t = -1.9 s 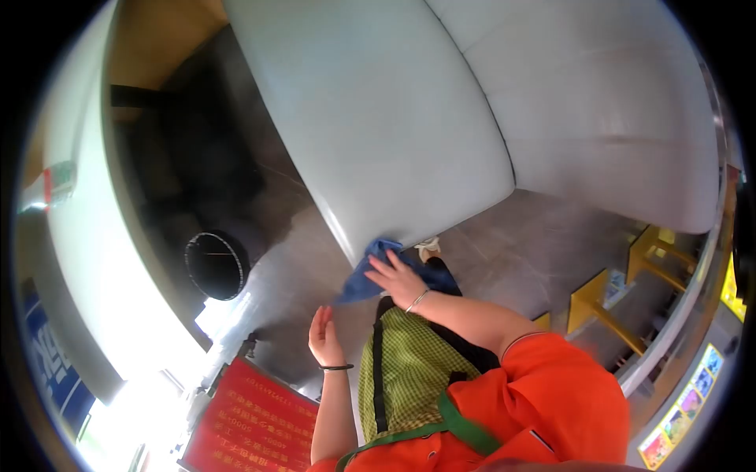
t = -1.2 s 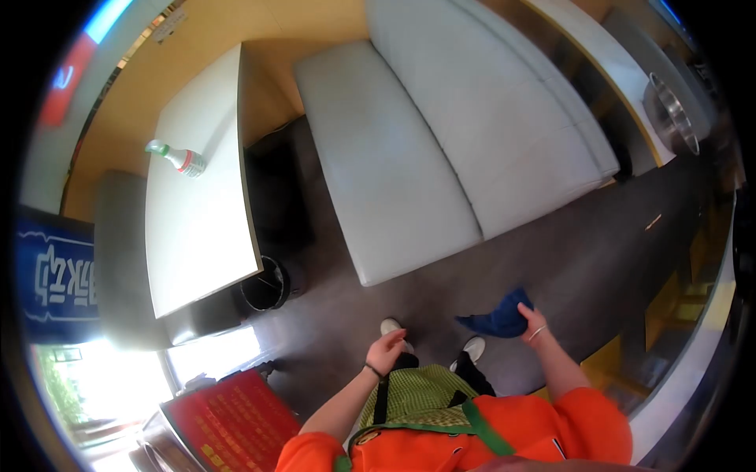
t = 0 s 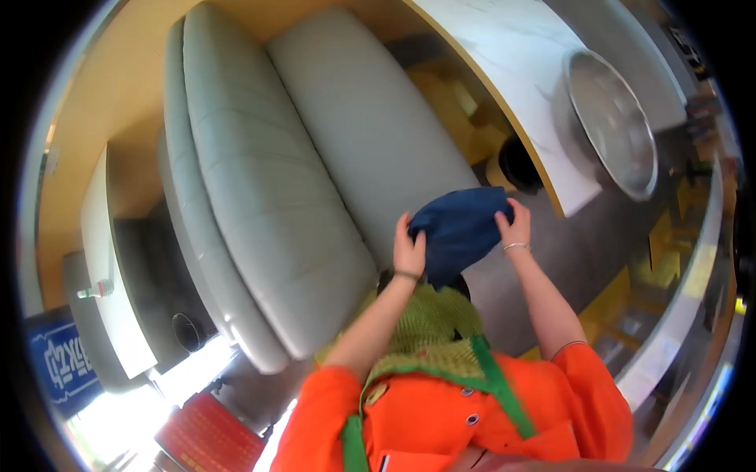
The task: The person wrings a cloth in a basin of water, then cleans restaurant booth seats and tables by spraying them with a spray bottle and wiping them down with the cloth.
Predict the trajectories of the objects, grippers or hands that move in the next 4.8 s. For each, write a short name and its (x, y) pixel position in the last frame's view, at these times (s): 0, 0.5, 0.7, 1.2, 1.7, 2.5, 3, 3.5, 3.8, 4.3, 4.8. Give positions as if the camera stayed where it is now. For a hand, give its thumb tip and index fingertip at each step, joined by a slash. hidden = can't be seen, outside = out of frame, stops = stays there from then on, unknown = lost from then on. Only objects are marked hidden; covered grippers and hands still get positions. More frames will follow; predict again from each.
blue cloth: (458, 231) (428, 186) (393, 114) (362, 185) (369, 69) (448, 136) (435, 201) (534, 228) (634, 170) (588, 86) (610, 83)
left hand: (418, 234)/(406, 218) (400, 327)/(392, 321) (421, 316)/(415, 312) (420, 293)/(418, 291) (411, 314)/(413, 313) (409, 319)/(408, 317) (415, 323)/(412, 320) (427, 311)/(423, 306) (537, 250)/(531, 235) (625, 96)/(605, 83) (597, 66)/(595, 71)
right hand: (496, 218)/(510, 201) (421, 187)/(421, 164) (378, 111)/(373, 95) (367, 212)/(356, 212) (368, 79)/(358, 77) (448, 159)/(443, 151) (446, 212)/(440, 211) (538, 205)/(530, 197) (660, 157)/(650, 136) (584, 115)/(576, 104) (626, 94)/(620, 87)

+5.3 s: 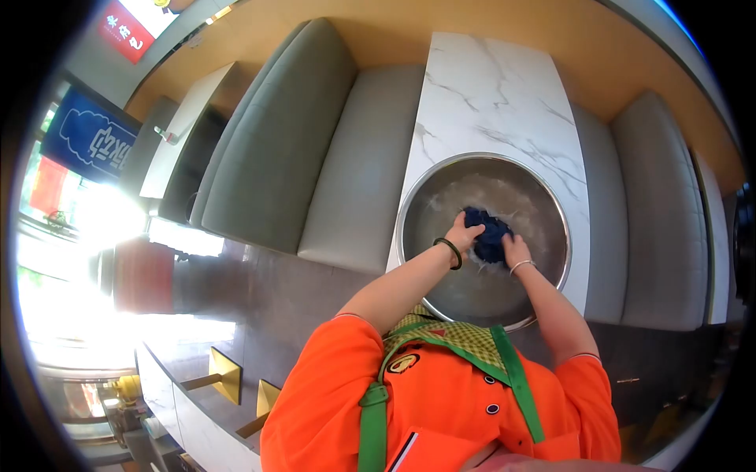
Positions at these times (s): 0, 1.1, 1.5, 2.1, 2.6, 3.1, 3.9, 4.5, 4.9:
blue cloth: (488, 235) (480, 243) (505, 229) (509, 252) (499, 247) (513, 249) (509, 223) (508, 227) (501, 216)
left hand: (483, 223)/(469, 215) (475, 255)/(471, 221) (502, 240)/(510, 216) (495, 255)/(526, 245) (495, 256)/(503, 243) (488, 266)/(513, 242) (504, 225)/(506, 214) (513, 247)/(508, 240) (501, 199)/(503, 199)
right hand: (500, 238)/(507, 242) (496, 258)/(501, 254) (520, 240)/(509, 238) (495, 255)/(490, 244) (499, 259)/(500, 249) (499, 255)/(500, 239) (511, 232)/(517, 213) (516, 231)/(516, 217) (509, 230)/(519, 210)

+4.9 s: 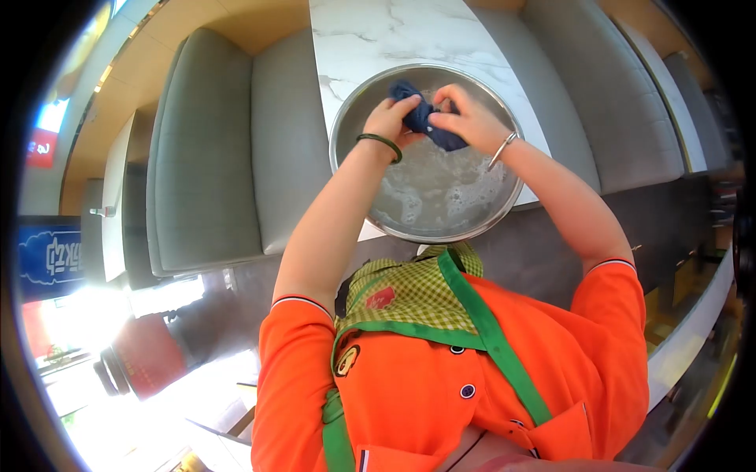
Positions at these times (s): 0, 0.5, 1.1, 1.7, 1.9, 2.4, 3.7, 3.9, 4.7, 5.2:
blue cloth: (423, 116) (198, 298) (163, 372) (126, 338) (118, 318) (114, 248) (128, 138) (118, 148) (111, 170) (118, 260)
white spray bottle with green nozzle: (104, 212) (104, 212) (104, 212) (104, 212) (104, 212) (104, 212) (93, 231) (90, 243) (84, 260) (86, 277)
left hand: (415, 98)/(419, 101) (171, 292)/(179, 291) (163, 377)/(159, 370) (121, 338)/(118, 332) (114, 318)/(106, 312) (108, 292)/(107, 287) (89, 229)/(87, 228) (86, 241)/(84, 242) (78, 258)/(77, 259) (80, 273)/(82, 275)
right hand: (435, 123)/(438, 102) (198, 285)/(191, 255) (152, 359)/(152, 360) (122, 331)/(126, 335) (118, 302)/(118, 301) (116, 253)/(115, 246) (124, 138)/(127, 130) (114, 153)/(114, 147) (110, 180)/(110, 173) (117, 273)/(115, 272)

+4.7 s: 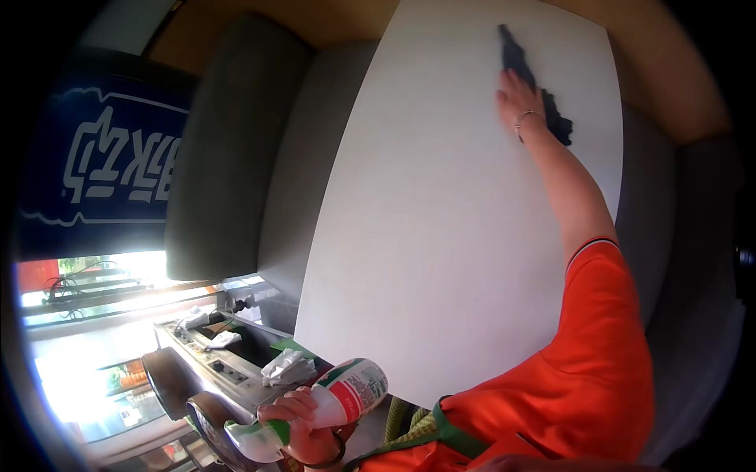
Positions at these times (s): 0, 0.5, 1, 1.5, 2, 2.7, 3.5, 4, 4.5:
blue cloth: (532, 88) (473, 394) (540, 139) (574, 115) (537, 36) (411, 6) (428, 43) outside (506, 176)
white spray bottle with green nozzle: (325, 404) (336, 459) (369, 450) (482, 366) (501, 186) (501, 177) (495, 124) (501, 136) (514, 179)
left hand: (301, 420)/(288, 417) outside/(324, 465) (359, 462)/(349, 461) (495, 376)/(471, 357) (518, 168)/(481, 169) (513, 144)/(485, 163) (487, 94)/(490, 106) (537, 109)/(497, 117) (552, 149)/(506, 156)
right hand: (495, 99)/(497, 79) (449, 415)/(431, 405) (516, 163)/(515, 138) (592, 146)/(587, 120) (532, 47)/(527, 32) (394, 23)/(392, 14) (436, 73)/(415, 65) (469, 1)/outside (519, 205)/(490, 204)

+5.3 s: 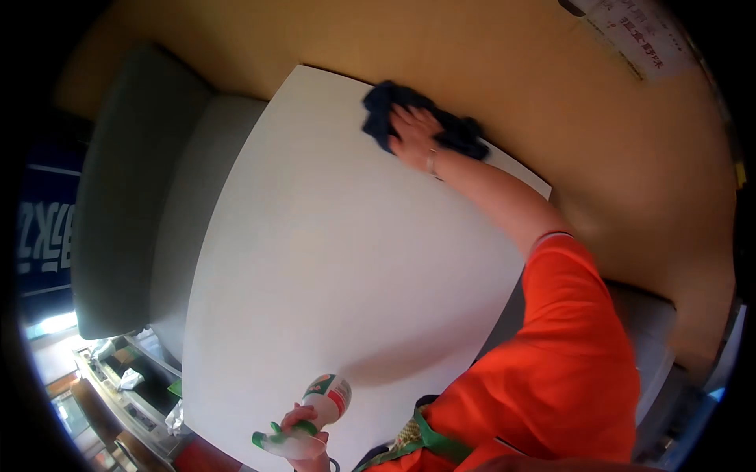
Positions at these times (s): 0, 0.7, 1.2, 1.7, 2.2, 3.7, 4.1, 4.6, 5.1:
blue cloth: (416, 118) (422, 120) (225, 276) (457, 160) (316, 427) (195, 427) (196, 378) (192, 422) (204, 353)
white spray bottle with green nozzle: (312, 413) (310, 389) (290, 433) (321, 441) outside outside (163, 468) (158, 464) (145, 444)
left hand: (326, 435)/(301, 417) (331, 415)/(305, 396) (305, 458)/(283, 448) (323, 471)/(303, 449) outside outside outside/(167, 471) (165, 470)/(157, 463) (150, 455)/(148, 445)
right hand: (395, 140)/(395, 115) (404, 146)/(390, 115) (233, 345)/(213, 326) (449, 192)/(449, 162) (328, 471)/(311, 462) (191, 427)/(178, 414) (172, 356)/(177, 349) (188, 426)/(176, 412) (189, 342)/(191, 327)

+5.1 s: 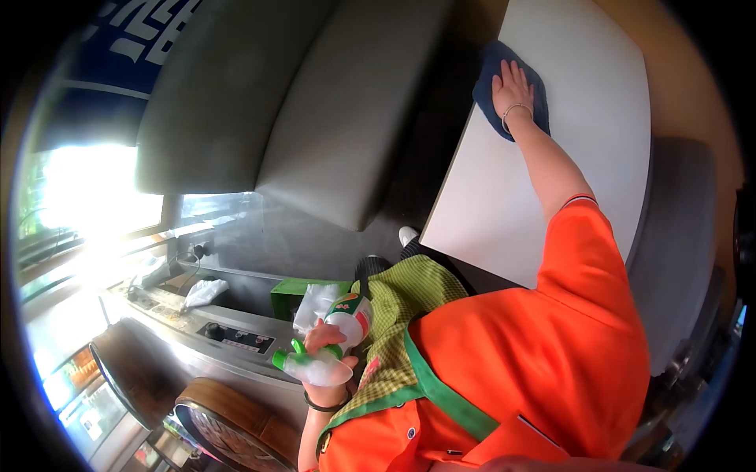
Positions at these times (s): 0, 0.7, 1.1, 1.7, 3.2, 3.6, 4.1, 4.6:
blue cloth: (510, 92) (458, 193) (470, 157) (540, 71) hidden hidden hidden hidden
white spray bottle with green nozzle: (333, 335) (295, 343) (288, 328) (266, 136) (230, 23) (276, 17) (350, 1) outside
left hand: (359, 358)/(337, 338) (321, 344)/(307, 333) (312, 331)/(298, 323) (303, 127)/(285, 123) (218, 76)/(260, 78) (121, 177)/(129, 184) (138, 164)/(146, 162) (145, 176)/(153, 175)
right hand: (497, 76)/(506, 60) (433, 210)/(438, 175) (456, 146)/(462, 115) (557, 55)/(562, 51) outside outside outside outside

